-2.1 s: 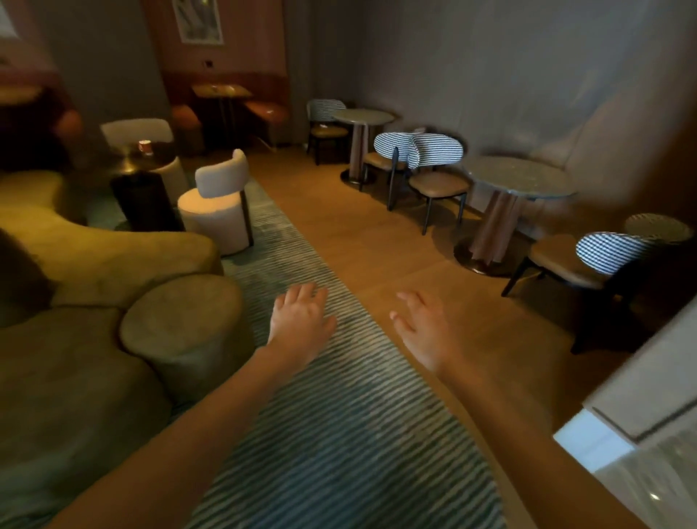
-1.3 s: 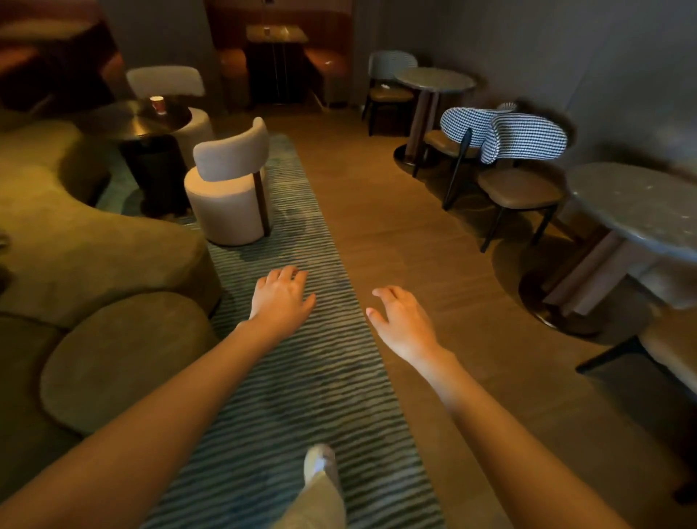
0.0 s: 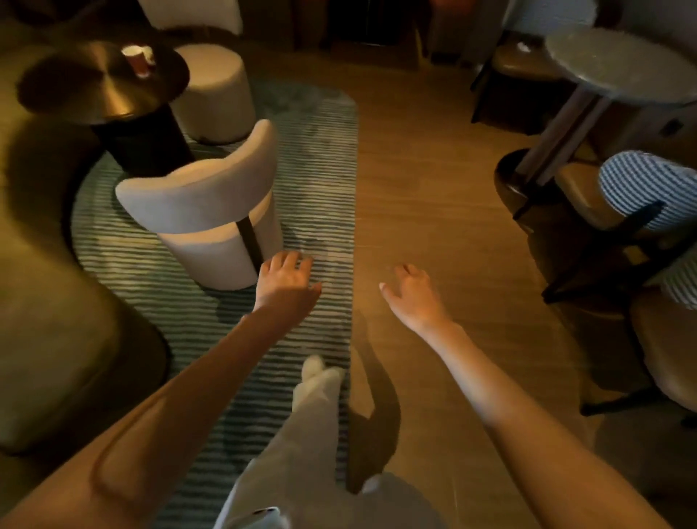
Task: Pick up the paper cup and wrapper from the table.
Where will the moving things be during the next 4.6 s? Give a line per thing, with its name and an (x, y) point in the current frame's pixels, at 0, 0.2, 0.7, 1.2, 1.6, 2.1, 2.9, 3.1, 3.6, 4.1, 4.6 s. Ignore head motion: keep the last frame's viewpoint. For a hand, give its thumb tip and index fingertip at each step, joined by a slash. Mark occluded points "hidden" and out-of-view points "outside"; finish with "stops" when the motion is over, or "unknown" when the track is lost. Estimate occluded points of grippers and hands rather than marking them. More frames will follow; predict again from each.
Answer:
red paper cup: (136, 61) (136, 61) (136, 61) (136, 61) (136, 61) (136, 61) (136, 61) (135, 62) (126, 23) (142, 25) (147, 39)
crumpled red and white wrapper: (149, 55) (149, 55) (149, 55) (149, 55) (149, 55) (149, 55) (149, 55) (149, 55) (147, 54) (145, 54) (164, 48)
left hand: (318, 281)/(309, 256) (321, 198)/(312, 185) (337, 104)/(329, 96) (321, 78)/(309, 76) (277, 65)/(265, 67) (212, 48)/(199, 52) (154, 59)/(141, 64) (149, 62)/(137, 69) (148, 45)/(137, 52) (152, 52)/(144, 56) (168, 46)/(159, 50)
right hand: (383, 281)/(390, 267) (373, 200)/(376, 190) (382, 107)/(383, 103) (345, 58)/(342, 58) (288, 47)/(284, 48) (223, 38)/(216, 40) (143, 50)/(125, 45) (143, 59)/(123, 55) (131, 21)/(112, 17) (148, 24)/(128, 19) (158, 33)/(135, 36)

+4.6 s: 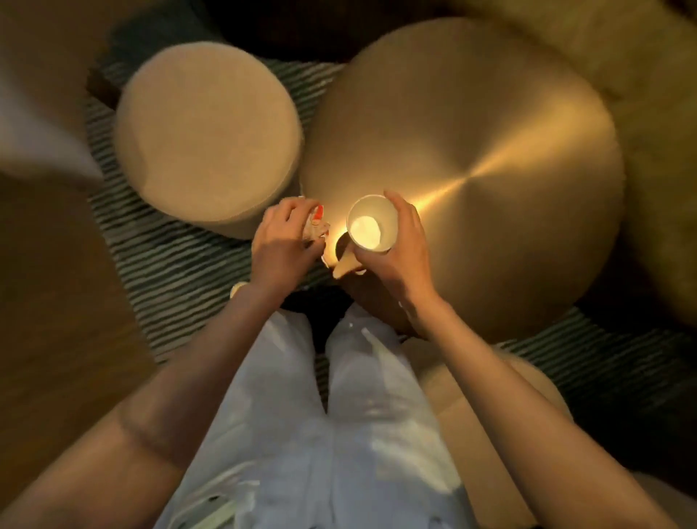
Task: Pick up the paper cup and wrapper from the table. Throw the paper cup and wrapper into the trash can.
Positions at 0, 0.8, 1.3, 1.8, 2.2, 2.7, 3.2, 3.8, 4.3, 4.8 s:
red paper cup: (372, 224) outside outside outside outside outside outside outside outside outside
crumpled red and white wrapper: (315, 222) outside outside outside outside outside outside outside outside outside
left hand: (320, 241)/(314, 204) outside outside outside outside outside outside outside outside outside
right hand: (351, 246)/(383, 197) outside outside outside outside outside outside outside outside outside

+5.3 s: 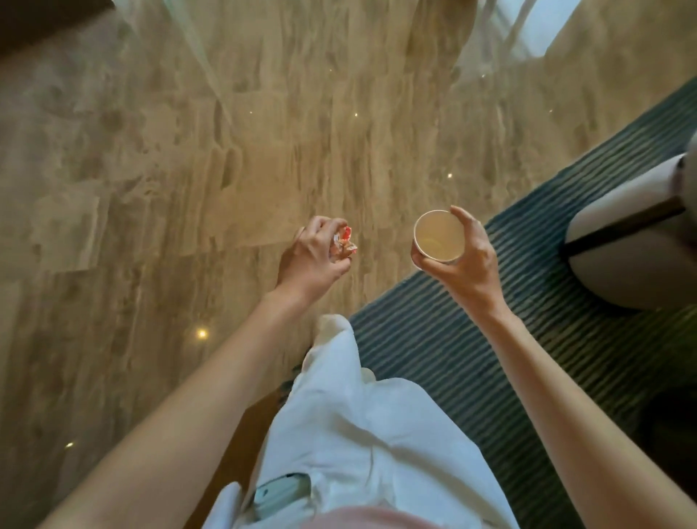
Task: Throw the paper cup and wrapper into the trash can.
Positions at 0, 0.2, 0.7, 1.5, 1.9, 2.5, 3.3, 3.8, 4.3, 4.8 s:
red paper cup: (439, 237) (444, 190) (494, 125) (619, 21) (679, 7) outside outside outside outside outside
crumpled red and white wrapper: (343, 242) (358, 167) (438, 66) outside outside outside outside hidden hidden hidden
left hand: (346, 258)/(345, 224) (361, 183)/(362, 153) (433, 77)/(442, 57) outside outside outside outside outside outside outside
right hand: (414, 254)/(452, 208) (421, 184)/(459, 147) (482, 84)/(521, 64) outside outside outside outside outside outside outside

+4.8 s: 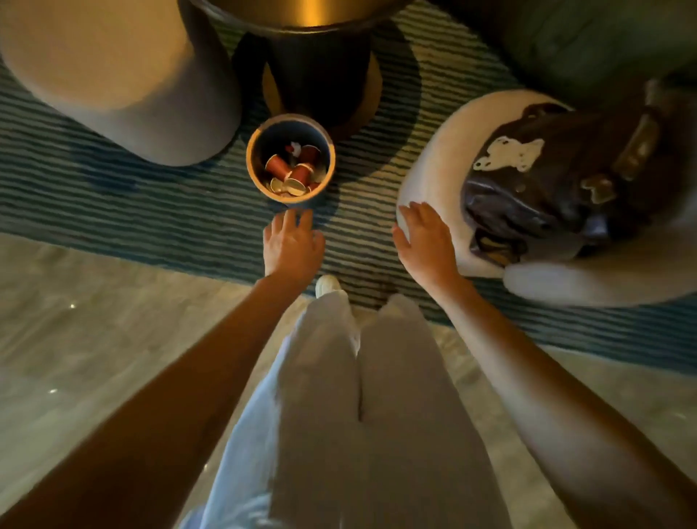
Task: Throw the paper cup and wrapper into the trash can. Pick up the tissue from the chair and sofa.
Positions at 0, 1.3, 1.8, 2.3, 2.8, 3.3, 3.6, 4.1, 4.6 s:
left hand: (318, 233)/(307, 210) outside outside outside outside outside outside outside outside
right hand: (397, 226)/(403, 208) outside outside outside outside outside outside outside outside

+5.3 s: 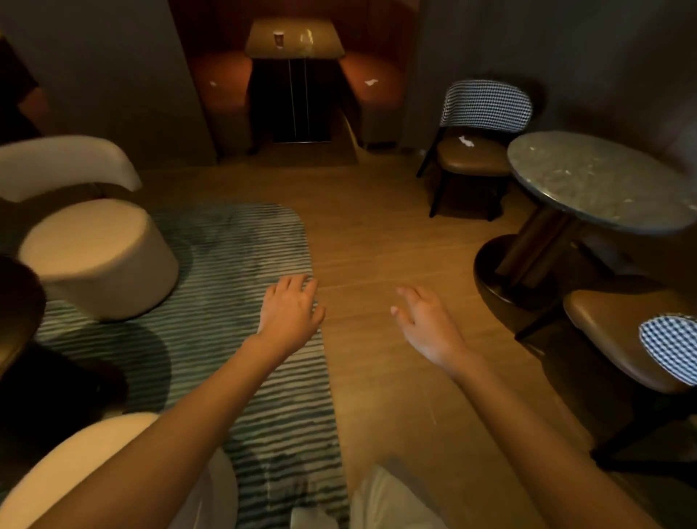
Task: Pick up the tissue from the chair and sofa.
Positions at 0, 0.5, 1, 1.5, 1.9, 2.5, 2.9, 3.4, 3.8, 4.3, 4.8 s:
long twisted white tissue: (466, 141) (466, 141) (466, 141) (466, 141) (466, 141) (466, 141) (466, 141) (466, 141) (474, 125) (480, 63) (420, 43)
left hand: (323, 304)/(314, 280) (341, 159)/(331, 152) (336, 108)/(328, 103) (356, 84)/(352, 82) (385, 66)/(383, 64) (433, 70)/(435, 69) (463, 83)/(467, 83) (469, 108)/(470, 110) (471, 102)/(473, 103) (462, 52)/(458, 60) (406, 45)/(404, 45)
right hand: (394, 304)/(399, 286) (390, 158)/(392, 152) (367, 105)/(368, 103) (380, 84)/(383, 84) (407, 68)/(410, 69) (455, 76)/(461, 77) (472, 100)/(479, 101) (464, 140)/(468, 140) (474, 125)/(477, 126) (478, 63)/(481, 64) (422, 45)/(423, 45)

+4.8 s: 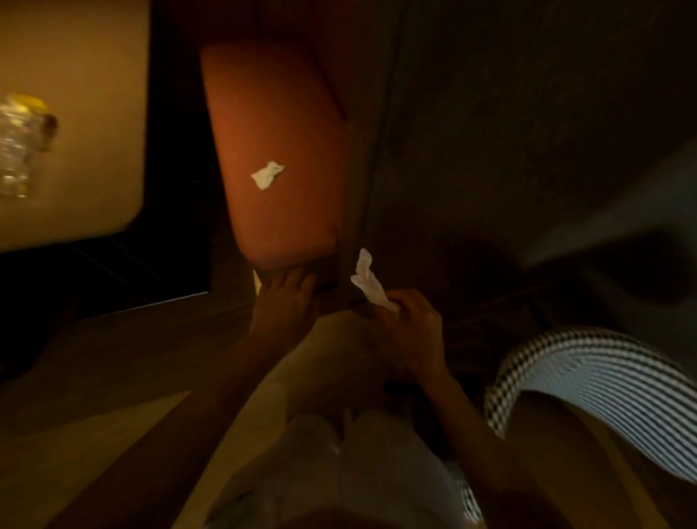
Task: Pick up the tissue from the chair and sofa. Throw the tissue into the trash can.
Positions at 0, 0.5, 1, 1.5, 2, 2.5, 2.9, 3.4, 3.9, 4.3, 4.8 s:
long twisted white tissue: (371, 282) (286, 180) (263, 127) (279, 136) (290, 170) (281, 167) (263, 146) (201, 176) (23, 425) outside hidden
crumpled white tissue: (267, 175) (267, 175) (267, 175) (267, 175) (276, 169) (262, 185) (237, 171) (163, 228) outside outside hidden
left hand: (316, 304)/(311, 280) (256, 214)/(248, 198) (234, 155)/(225, 145) (255, 158)/(251, 149) (278, 178)/(270, 165) (258, 184)/(259, 177) (235, 170)/(232, 160) (165, 230)/(145, 217) outside outside unknown
right hand: (381, 309)/(386, 301) (298, 195)/(299, 185) (268, 136)/(270, 130) (279, 141)/(283, 139) (295, 174)/(297, 173) (285, 172)/(287, 170) (267, 155)/(264, 146) (214, 180)/(211, 176) (55, 412)/(41, 412) outside unknown

